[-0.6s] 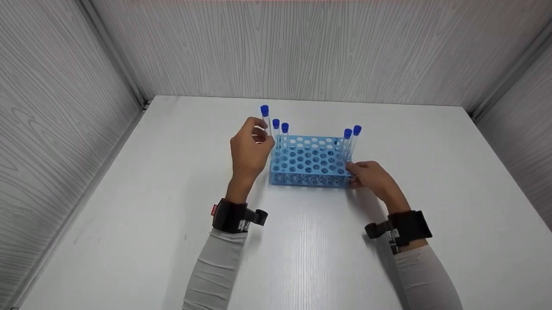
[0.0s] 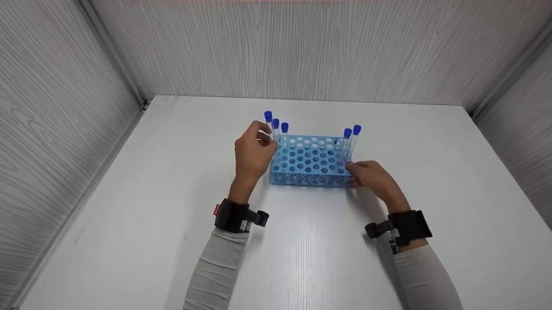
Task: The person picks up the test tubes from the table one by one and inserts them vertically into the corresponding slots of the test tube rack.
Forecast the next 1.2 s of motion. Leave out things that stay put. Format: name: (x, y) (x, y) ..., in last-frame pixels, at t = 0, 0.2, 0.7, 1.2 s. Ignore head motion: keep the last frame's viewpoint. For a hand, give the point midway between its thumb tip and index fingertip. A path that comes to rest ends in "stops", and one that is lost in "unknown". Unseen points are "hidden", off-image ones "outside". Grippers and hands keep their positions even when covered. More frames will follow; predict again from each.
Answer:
clear test tube with blue cap: (271, 131) (273, 135) (275, 141) (277, 146)
left hand: (268, 133) (270, 136) (272, 141) (272, 145)

